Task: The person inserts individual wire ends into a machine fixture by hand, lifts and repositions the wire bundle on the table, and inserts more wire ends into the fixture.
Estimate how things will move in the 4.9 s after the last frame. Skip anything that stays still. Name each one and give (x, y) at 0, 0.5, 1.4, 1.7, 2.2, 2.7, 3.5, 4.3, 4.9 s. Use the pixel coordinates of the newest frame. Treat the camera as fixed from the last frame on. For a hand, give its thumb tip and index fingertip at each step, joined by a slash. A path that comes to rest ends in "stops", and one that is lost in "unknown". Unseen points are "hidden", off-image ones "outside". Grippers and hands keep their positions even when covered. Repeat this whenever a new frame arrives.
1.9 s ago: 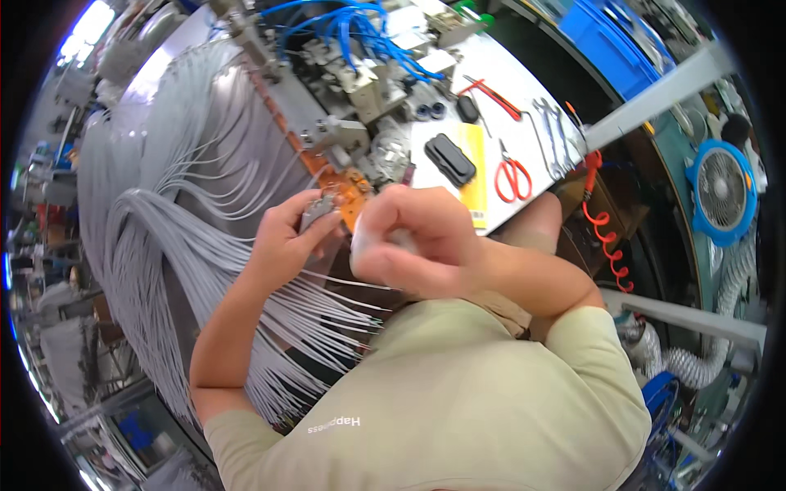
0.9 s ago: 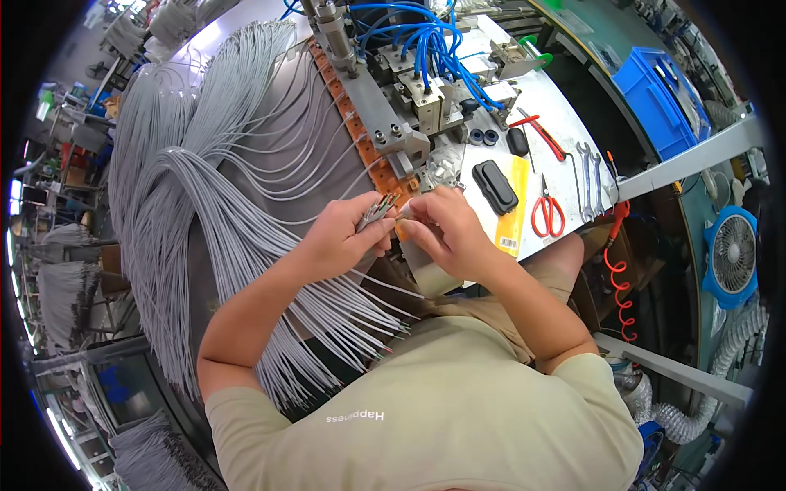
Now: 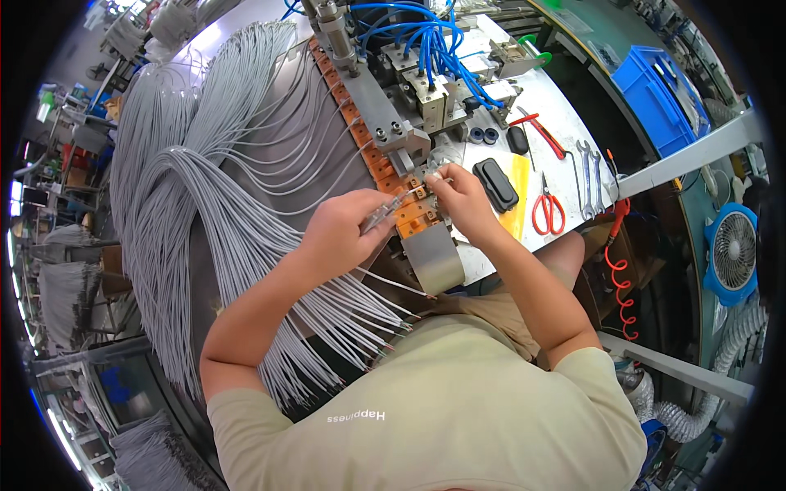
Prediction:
single grey wire: (403, 196) (372, 180) (372, 180) (372, 180) (372, 180) hidden hidden hidden hidden
single grey wire: hidden hidden hidden (410, 186) (403, 195) (372, 181) (372, 181) (372, 181) hidden
single grey wire: hidden hidden hidden hidden hidden hidden hidden (405, 196) (372, 181)
left hand: (390, 219)/(388, 205) (386, 224)/(386, 215) (388, 228)/(393, 221) (386, 222)/(389, 203) (390, 223)/(393, 206) (389, 223)/(390, 212) (389, 223)/(388, 224) (390, 230)/(394, 214) (387, 220)/(387, 212)
right hand: (429, 177)/(432, 186) (407, 218)/(409, 213) (408, 227)/(414, 215) (430, 178)/(439, 181) (424, 178)/(428, 186) (409, 218)/(412, 209) (403, 224)/(409, 214) (423, 176)/(427, 186) (404, 218)/(409, 208)

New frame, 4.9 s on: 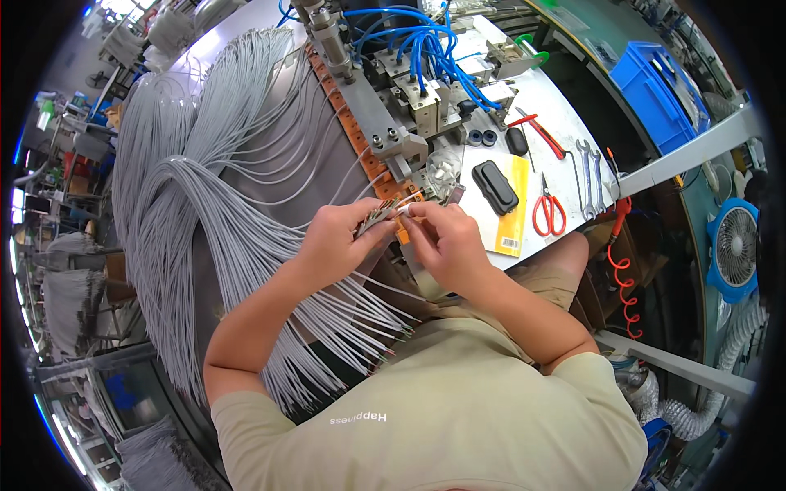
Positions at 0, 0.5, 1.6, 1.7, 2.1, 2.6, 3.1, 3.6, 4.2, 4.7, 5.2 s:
bunch of grey wires: (373, 218) (378, 221) (378, 230) (375, 225) (375, 217) (378, 219) (374, 214) (379, 234) (375, 221) (378, 222) (373, 231)
single grey wire: hidden hidden (406, 200) (406, 198) (371, 186) (371, 186) (371, 186) (371, 186) hidden hidden hidden
single grey wire: hidden hidden hidden hidden hidden hidden (401, 201) (404, 200) (372, 186) stops
left hand: (386, 226)/(387, 217) (388, 229)/(389, 220) (392, 231)/(396, 212) (389, 227)/(392, 211) (389, 224)/(392, 213) (387, 224)/(387, 214) (379, 211)/(382, 193) (390, 234)/(395, 215) (389, 227)/(390, 216) (390, 231)/(393, 225) (389, 232)/(395, 209)
right hand: (403, 224)/(408, 214) (401, 226)/(403, 220) (426, 182)/(429, 191) (430, 180)/(433, 188) (407, 217)/(410, 208) (401, 220)/(404, 218) (410, 198)/(423, 199) (423, 183)/(429, 190) (410, 219)/(412, 212) (403, 220)/(408, 217) (429, 186)/(437, 190)

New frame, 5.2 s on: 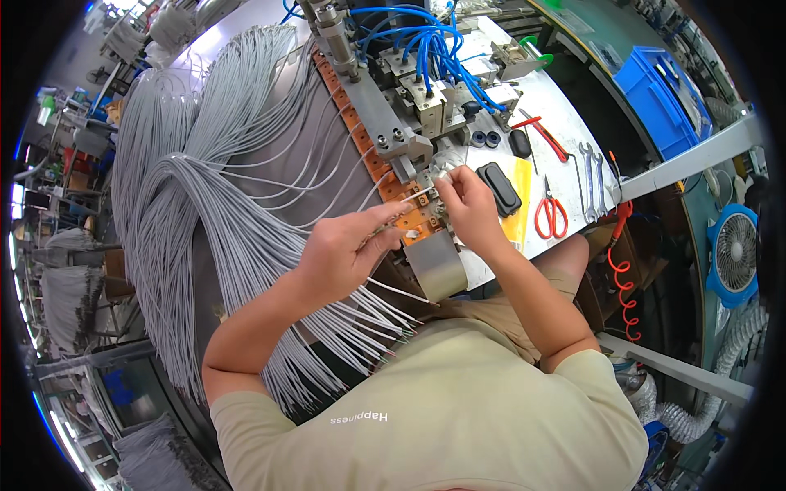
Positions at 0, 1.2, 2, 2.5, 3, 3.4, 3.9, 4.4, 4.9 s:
single grey wire: (414, 196) (358, 170) (358, 170) (358, 170) (358, 170) hidden hidden hidden hidden
single grey wire: hidden hidden hidden (409, 198) (399, 204) (411, 197) (371, 187) stops
left hand: (393, 233)/(399, 210) (391, 230)/(390, 218) (392, 237)/(392, 226) (395, 226)/(392, 213) (398, 268)/(399, 252) (388, 229)/(388, 221) (391, 234)/(391, 220) (390, 237)/(392, 224) (393, 241)/(399, 225)
right hand: (433, 187)/(440, 191) (412, 227)/(413, 218) (409, 229)/(410, 220) (432, 185)/(439, 188) (427, 181)/(433, 190) (438, 185)/(446, 197) (412, 234)/(414, 222) (410, 233)/(412, 226) (411, 227)/(417, 221)

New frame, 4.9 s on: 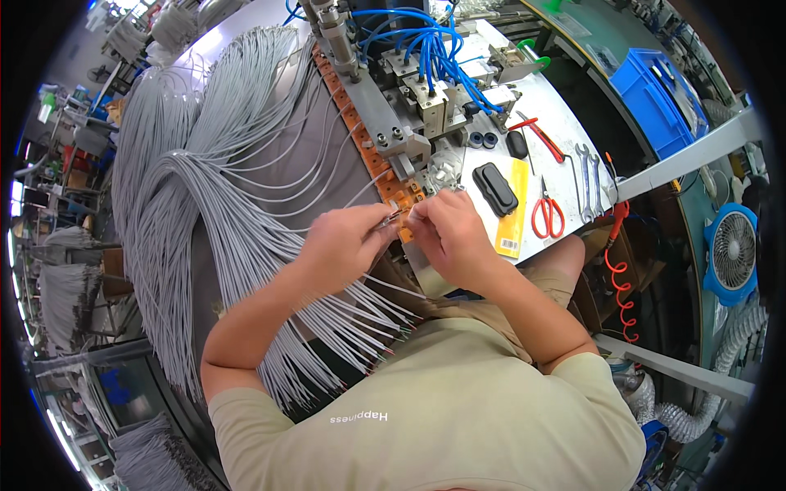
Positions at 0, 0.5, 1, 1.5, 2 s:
bunch of grey wires: (384, 223) (407, 263) (401, 228) (382, 207) (382, 217)
single grey wire: hidden (395, 204) (406, 197) (365, 180) (365, 180)
left hand: (393, 237)/(399, 222) (408, 273)/(418, 257) (390, 241)/(393, 225) (390, 226)/(390, 217) (386, 227)/(388, 216)
right hand: (411, 224)/(417, 218) (429, 181)/(434, 189) (427, 180)/(434, 188) (439, 208)/(445, 211) (411, 230)/(410, 221)

